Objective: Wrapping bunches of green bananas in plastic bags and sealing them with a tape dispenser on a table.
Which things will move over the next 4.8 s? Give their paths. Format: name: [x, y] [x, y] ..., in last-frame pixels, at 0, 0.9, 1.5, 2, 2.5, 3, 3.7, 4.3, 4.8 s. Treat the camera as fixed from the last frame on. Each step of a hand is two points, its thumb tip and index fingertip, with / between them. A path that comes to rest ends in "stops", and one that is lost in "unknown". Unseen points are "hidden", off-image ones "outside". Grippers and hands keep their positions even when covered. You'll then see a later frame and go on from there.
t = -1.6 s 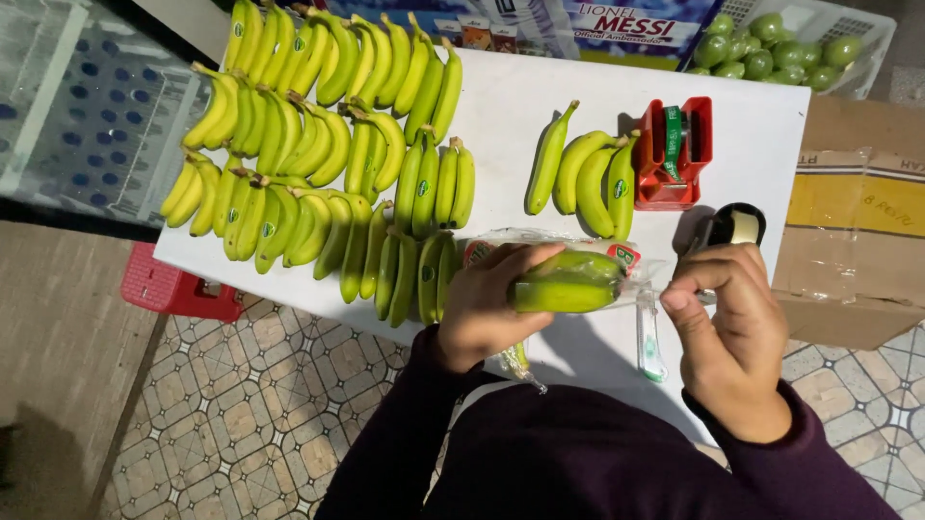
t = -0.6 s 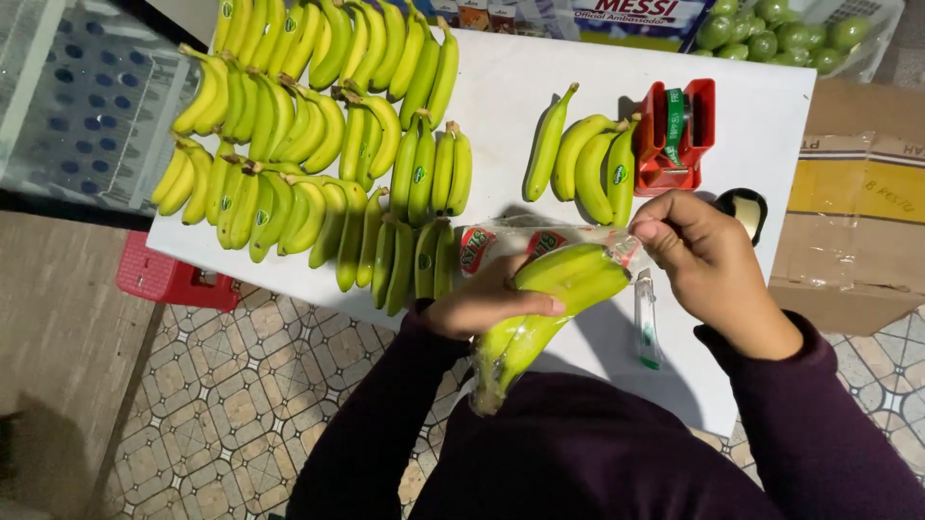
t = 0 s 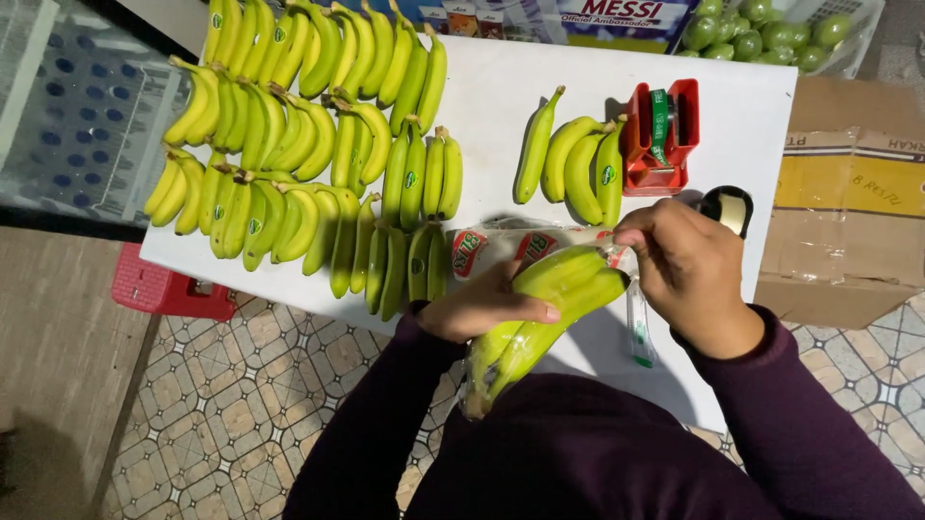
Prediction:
plastic-wrapped banana bunch: [543, 315] [537, 313] [543, 294] [555, 296] [558, 299] [549, 285] [561, 293] [576, 277] [590, 253]
left hand: [571, 319]/[576, 299] [562, 321]/[567, 290] [547, 311]/[573, 262] [563, 285]/[568, 252] [547, 305]/[573, 261] [543, 280]/[554, 240] [577, 262]/[578, 232] [587, 231]/[588, 224] [650, 327]/[543, 221]
right hand: [615, 227]/[620, 238] [641, 197]/[636, 221] [680, 241]/[667, 245] [712, 273]/[692, 281] [701, 278]/[684, 287] [655, 323]/[641, 323] [576, 295]/[569, 260] [581, 197]/[589, 159] [625, 191]/[608, 189]

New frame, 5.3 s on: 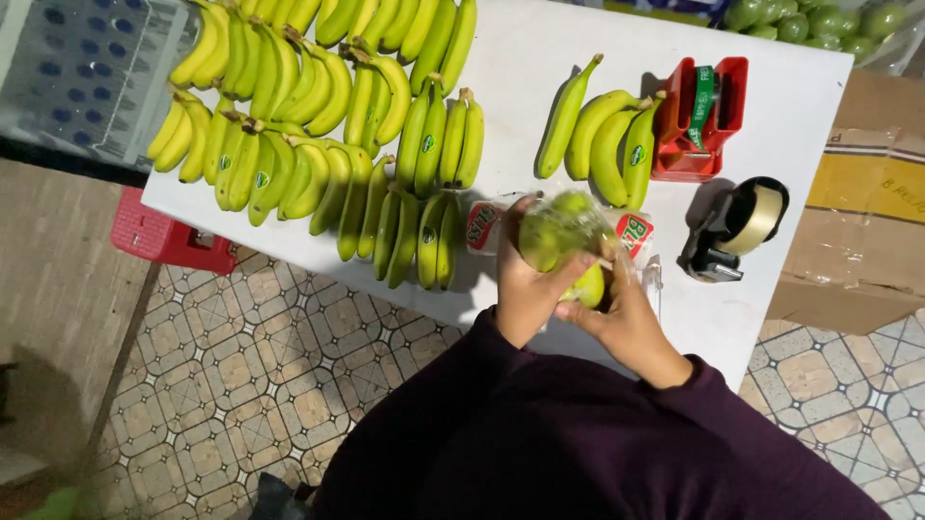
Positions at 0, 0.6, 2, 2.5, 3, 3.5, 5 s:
plastic-wrapped banana bunch: [564, 246] [566, 283] [545, 343] [547, 349] [567, 342] [583, 330] [600, 286]
left hand: [592, 254]/[535, 198] [584, 277]/[582, 245] [557, 338]/[587, 335] [562, 349]/[590, 346] [581, 337]/[606, 340] [610, 321]/[619, 338] [637, 335]/[588, 241]
right hand: [557, 307]/[588, 238] [598, 273]/[633, 251] [613, 278]/[584, 279] [674, 266]/[655, 262] [658, 254]/[661, 266] [708, 241]/[701, 209] [601, 249]/[609, 256]

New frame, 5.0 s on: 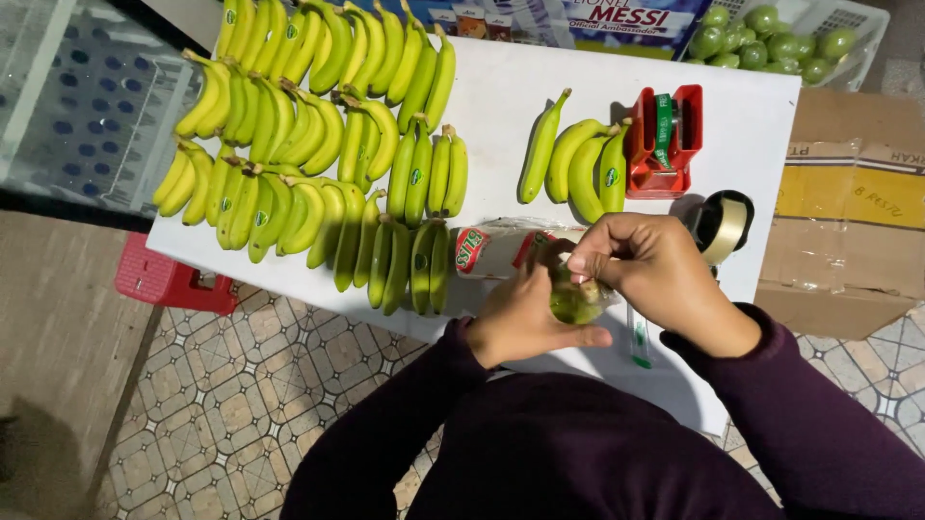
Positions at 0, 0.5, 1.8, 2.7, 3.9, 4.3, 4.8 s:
plastic-wrapped banana bunch: [574, 295] [563, 315] [568, 336] [575, 327] [600, 342] [590, 342] [573, 328]
left hand: [611, 338]/[564, 255] [592, 339]/[588, 291] [596, 361]/[587, 339] [621, 343]/[597, 309] [636, 376]/[620, 318] [611, 368]/[613, 347] [606, 343]/[594, 329]
right hand: [570, 260]/[578, 265] [604, 278]/[600, 264] [617, 296]/[613, 280] [636, 286]/[628, 292] [614, 252]/[614, 267] [627, 288]/[615, 256] [613, 266]/[613, 256]

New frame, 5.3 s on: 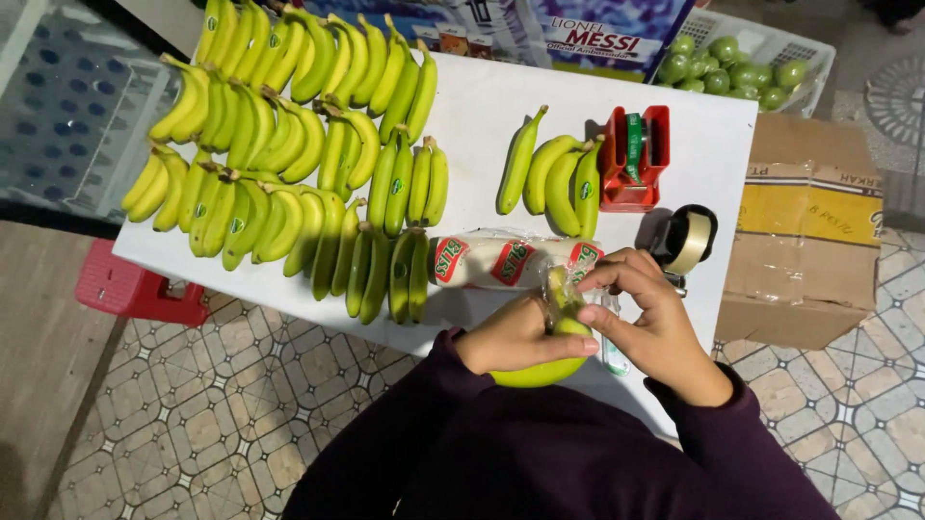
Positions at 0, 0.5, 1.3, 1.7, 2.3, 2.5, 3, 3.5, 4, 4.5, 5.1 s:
plastic-wrapped banana bunch: [561, 339] [568, 348] [573, 362] [564, 365] [560, 362] [562, 362] [559, 346] [565, 341] [565, 336] [551, 323] [540, 307]
left hand: [596, 346]/[582, 339] [598, 364]/[584, 350] [598, 394]/[591, 361] [581, 396]/[582, 373] [575, 399]/[570, 375] [586, 392]/[572, 366] [583, 379]/[569, 351] [589, 376]/[575, 302] [592, 362]/[568, 312] [593, 328]/[558, 285] [562, 323]/[563, 267]
right hand: [578, 310]/[580, 287] [629, 296]/[620, 306] [606, 283]/[599, 299] [605, 281]/[585, 295] [591, 310]/[591, 312] [587, 312]/[591, 302] [619, 312]/[614, 309] [616, 319]/[601, 302] [613, 256]/[612, 264] [584, 290]/[586, 295] [583, 380]/[551, 363]

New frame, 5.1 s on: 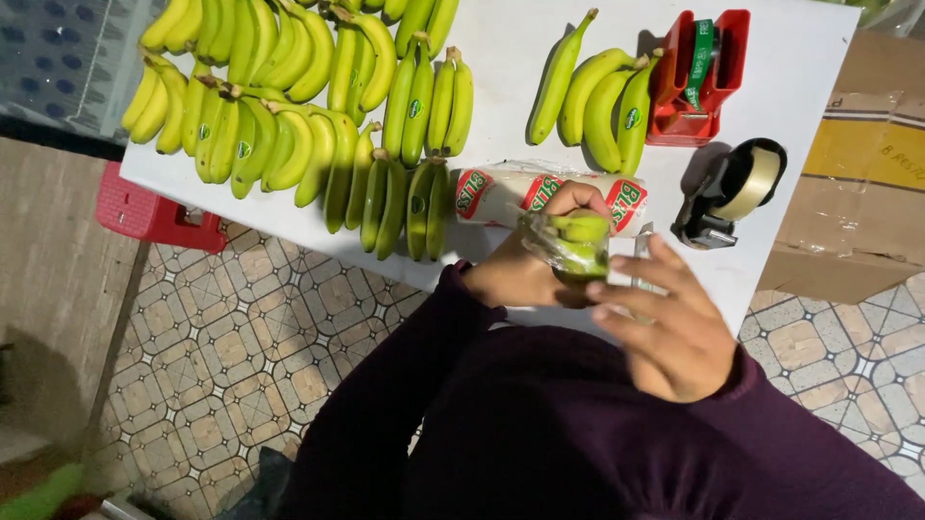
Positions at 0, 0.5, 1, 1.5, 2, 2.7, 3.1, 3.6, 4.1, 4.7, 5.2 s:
plastic-wrapped banana bunch: [575, 248] [573, 264] [578, 269] [594, 296] [594, 282] [543, 237] [481, 259] [474, 266] [478, 268] [501, 244] [489, 256]
black tape dispenser with clear tape: [734, 192] [734, 192] [734, 192] [734, 192] [734, 192] [734, 192] [734, 192] [729, 173] [802, 69] [793, 78] [793, 78]
clear and green utility knife: [642, 267] [642, 267] [642, 267] [642, 267] [642, 267] [642, 267] [642, 267] [642, 267] [642, 267] [640, 307] [587, 267]
left hand: [599, 267]/[605, 203] [605, 317]/[610, 203] [609, 325]/[609, 223] [618, 327]/[612, 293] [591, 256]/[610, 243] [554, 260]/[544, 232] [478, 246]/[509, 273] [473, 253]/[482, 236] [478, 257]/[486, 244] [504, 234]/[518, 230] [496, 247]/[498, 233]
right hand: [626, 335]/[590, 314] [577, 297]/[569, 245] [590, 315]/[571, 272] [589, 268]/[565, 259] [635, 211]/[647, 154] [702, 176]/[699, 168] [689, 115]/[754, 79] [709, 180]/[777, 149] [806, 59]/[917, 12] [659, 344]/[661, 309] [658, 128]/[706, 116]

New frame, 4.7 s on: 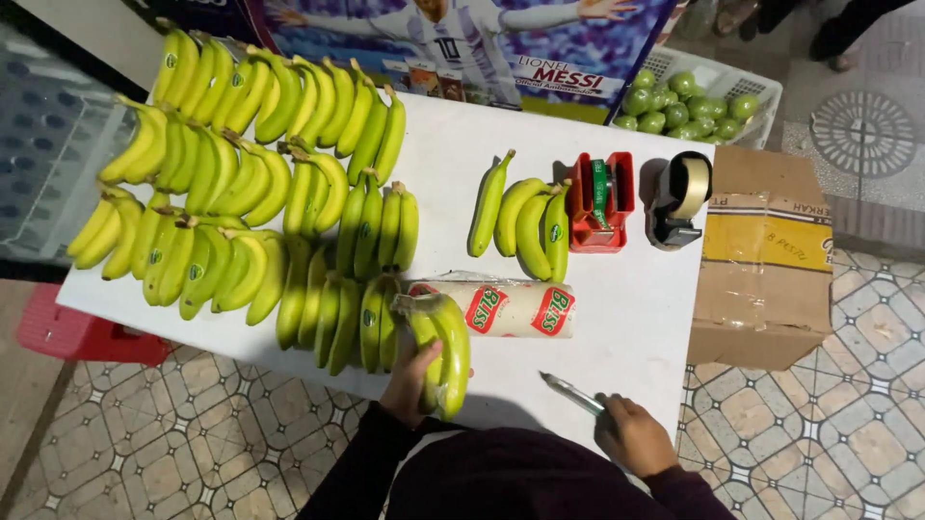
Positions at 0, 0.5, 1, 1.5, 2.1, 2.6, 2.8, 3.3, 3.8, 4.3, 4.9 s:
plastic-wrapped banana bunch: [439, 350] [427, 362] [441, 376] [454, 391] [435, 404] [460, 345] [485, 311] [440, 326] [442, 359] [461, 368] [459, 366]
red bag sealer with green tape: [600, 201] [594, 191] [609, 260] [629, 333] stops
clear and green utility knife: [578, 397] [527, 360] stops
left hand: [441, 341]/[455, 334] [433, 355]/[437, 338] [452, 374]/[441, 355] [450, 365]/[442, 363] [432, 391]/[416, 312] [445, 302]/[400, 247] [483, 289]/[496, 285] [432, 310]/[460, 320] [455, 361]/[439, 344] [472, 372]/[457, 357] [473, 368]/[452, 352]
right hand: [602, 432]/[599, 395] [572, 234]/[609, 223] [595, 308]/[624, 311] [594, 405]/[637, 401] [434, 444]/[453, 397] [460, 379]/[471, 351] [512, 346]/[512, 320] [690, 181]/[699, 172] [710, 192]/[726, 169] [681, 210]/[693, 180] [673, 191]/[699, 181]

